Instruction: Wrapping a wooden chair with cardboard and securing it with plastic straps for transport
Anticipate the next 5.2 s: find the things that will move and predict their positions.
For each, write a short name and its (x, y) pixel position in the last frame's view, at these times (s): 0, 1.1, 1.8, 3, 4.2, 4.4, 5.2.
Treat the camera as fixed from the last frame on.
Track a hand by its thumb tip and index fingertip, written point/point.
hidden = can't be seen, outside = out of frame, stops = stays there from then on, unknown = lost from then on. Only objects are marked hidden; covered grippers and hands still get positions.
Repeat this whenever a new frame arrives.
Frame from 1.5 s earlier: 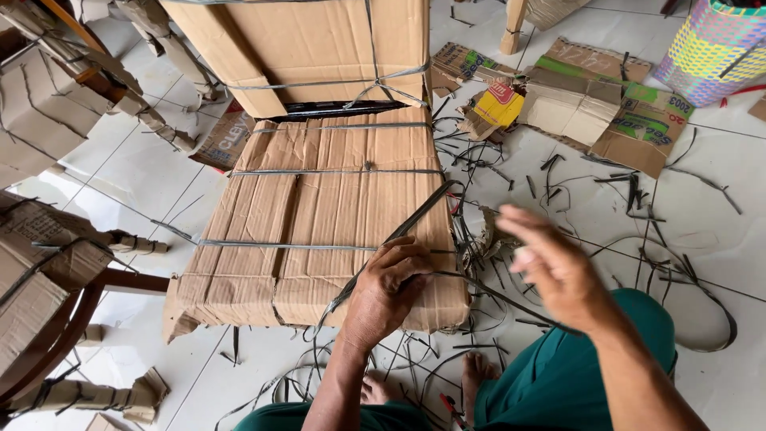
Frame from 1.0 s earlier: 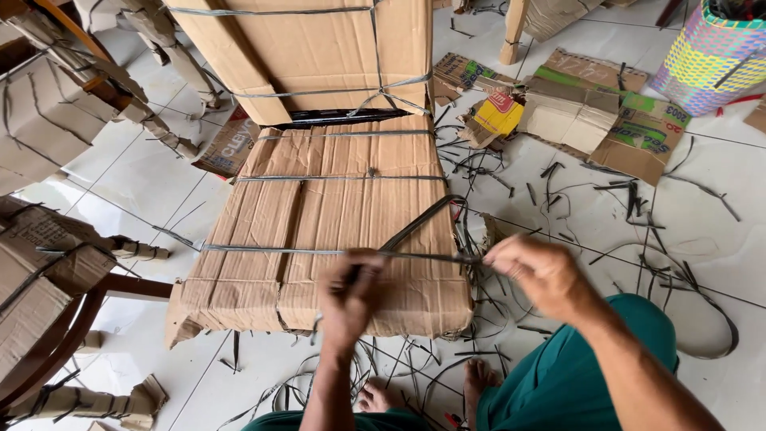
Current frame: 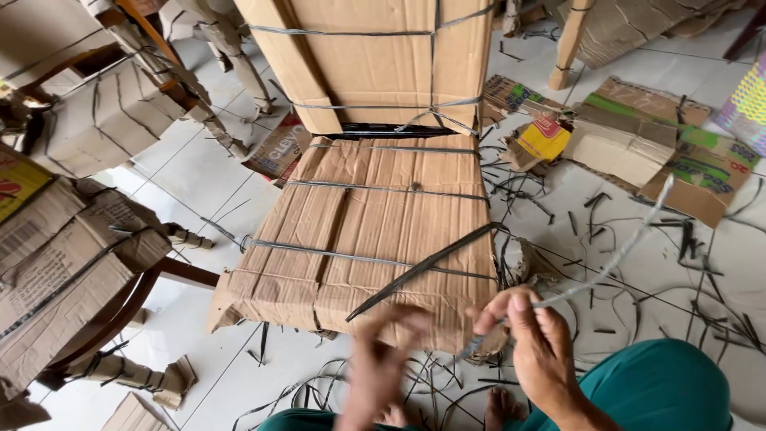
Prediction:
cardboard-wrapped wooden chair: (381, 165) (404, 145) (465, 27) stops
long dark grey plastic strap: (551, 302) (625, 223) (430, 214) (421, 205) (420, 171) (417, 188) (409, 191)
left hand: (425, 328)/(428, 319) (370, 332)/(351, 362) (422, 212)/(413, 194) (375, 139)/(377, 151) (343, 84)/(349, 76) (340, 63)/(340, 56) (371, 125)/(377, 128)
right hand: (518, 301)/(485, 321) (607, 232)/(598, 214) (436, 237)/(435, 259) (383, 161)/(387, 180) (404, 96)/(393, 112) (379, 125)/(377, 131) (416, 163)/(420, 177)

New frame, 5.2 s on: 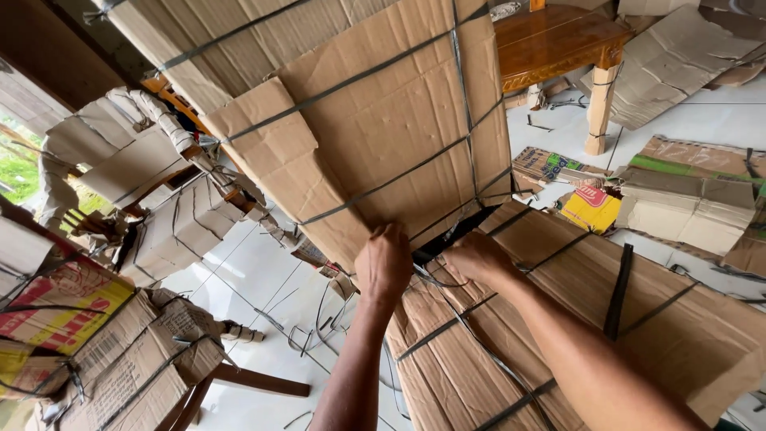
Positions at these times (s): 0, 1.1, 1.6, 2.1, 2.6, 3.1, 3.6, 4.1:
long dark grey plastic strap: (445, 293) (442, 312) (448, 290) (434, 292) (397, 256) (380, 223) (367, 223) (361, 224)
left hand: (400, 233)/(407, 233) (411, 223)/(411, 219) (426, 189)/(390, 138) (366, 191)/(370, 176) (371, 174)/(371, 180) (283, 79)/(297, 98) (133, 84)/(161, 112) (198, 131)/(227, 154)
right hand: (449, 262)/(456, 275) (433, 244)/(425, 240) (415, 217)/(399, 226) (419, 233)/(408, 251) (382, 201)/(374, 219) (430, 271)/(428, 267) (422, 261)/(424, 253) (378, 257)/(388, 254)

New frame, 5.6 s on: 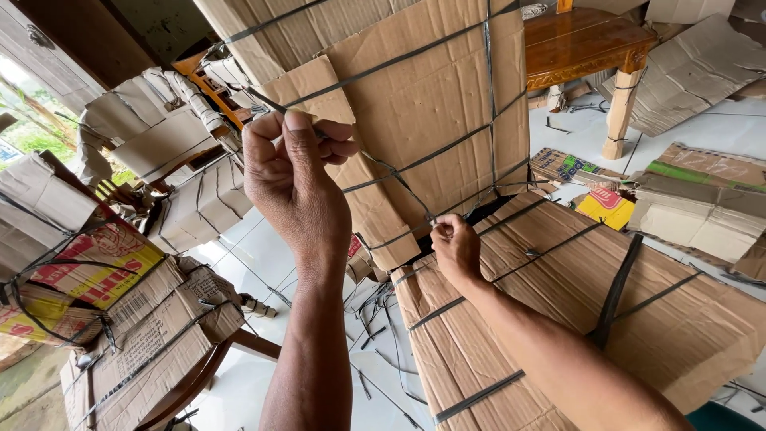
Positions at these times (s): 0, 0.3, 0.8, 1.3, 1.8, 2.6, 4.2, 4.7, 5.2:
long dark grey plastic strap: (407, 188) (400, 208) (389, 192) (490, 184) (493, 291) (442, 264) hidden (387, 131) (356, 111)
left hand: (289, 116)/(309, 132) (289, 110)/(308, 130) (191, 50)/(223, 79) (429, 90)/(436, 116) (389, 183)/(390, 191) (403, 185)/(397, 184) (435, 120)/(440, 147) (327, 89)/(338, 75) (338, 71)/(354, 77)
right hand: (437, 230)/(435, 225) (430, 277)/(427, 281) (453, 259)/(454, 235) (564, 207)/(494, 140) (579, 341)/(558, 323) (453, 217)/(453, 219) unknown

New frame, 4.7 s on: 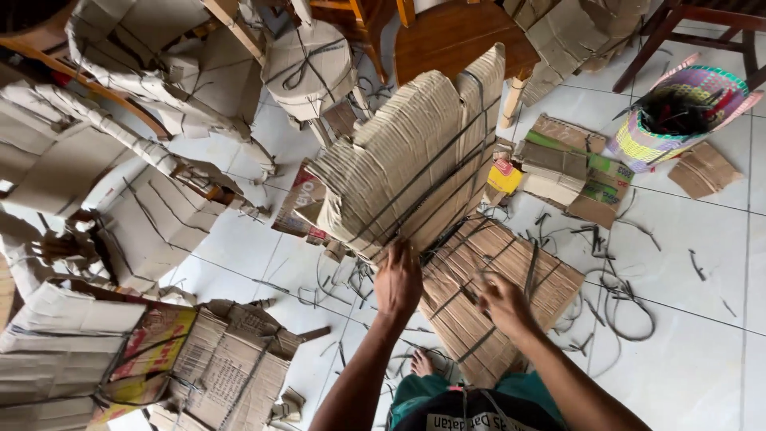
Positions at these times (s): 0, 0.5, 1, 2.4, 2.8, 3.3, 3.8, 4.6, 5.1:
long dark grey plastic strap: (461, 287) (417, 247) (426, 247) (471, 243) (467, 293) (480, 287) (436, 254) (435, 252) (478, 228)
left hand: (417, 259)/(413, 241) (419, 245)/(415, 232) (419, 228)/(413, 233) (406, 242)/(406, 231) (420, 248)/(429, 237) (416, 240)/(420, 226) (421, 228)/(420, 223) (426, 220)/(428, 223) (444, 183)/(448, 193)
right hand: (489, 287)/(479, 284) (426, 247)/(419, 243) (417, 256)/(408, 254) (505, 250)/(488, 256) (491, 302)/(480, 308) (500, 322)/(488, 328) (441, 258)/(437, 257) (436, 253)/(428, 249) (498, 228)/(488, 260)

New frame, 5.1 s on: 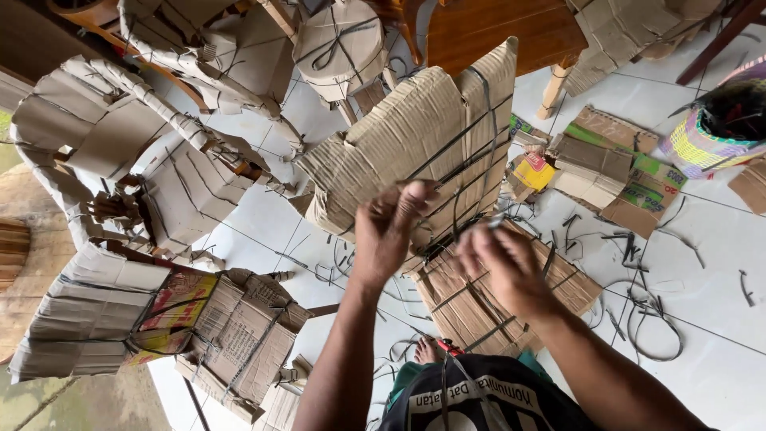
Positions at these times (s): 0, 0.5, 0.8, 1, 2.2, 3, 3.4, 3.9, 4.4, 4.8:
long dark grey plastic strap: (461, 233) (531, 353) (511, 355) (512, 339) (407, 235) (403, 225) (403, 216) (405, 218) (435, 268) (488, 333)
left hand: (430, 184)/(437, 193) (404, 224)/(407, 208) (412, 239)/(434, 213) (412, 234)/(417, 240) (391, 220)/(396, 214) (393, 221)/(399, 220) (401, 214)/(398, 219) (399, 213)/(400, 215) (488, 333)/(495, 304) (406, 248)/(405, 238)
right hand: (481, 237)/(468, 268) (703, 360)/(700, 424) (640, 369)/outside (696, 367)/outside (418, 227)/(411, 213) (406, 225)/(405, 222) (403, 225)/(395, 219) (404, 228)/(397, 220) (489, 283)/(480, 296) (598, 331)/(569, 358)

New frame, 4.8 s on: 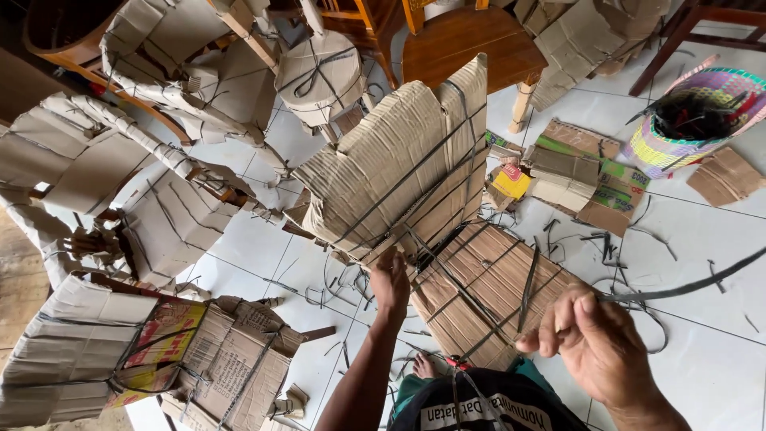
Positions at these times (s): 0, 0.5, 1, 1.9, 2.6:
long dark grey plastic strap: (485, 314) (474, 321) (466, 319) (421, 224) (388, 219)
left hand: (398, 253)/(397, 244) (403, 226)/(416, 230) (406, 223)/(412, 226) (372, 216)/(374, 208) (378, 204)/(381, 202)
right hand: (583, 298)/(561, 327) (540, 303)/(515, 332) (535, 293)/(515, 325) (430, 244)/(424, 243) (387, 222)/(368, 211)

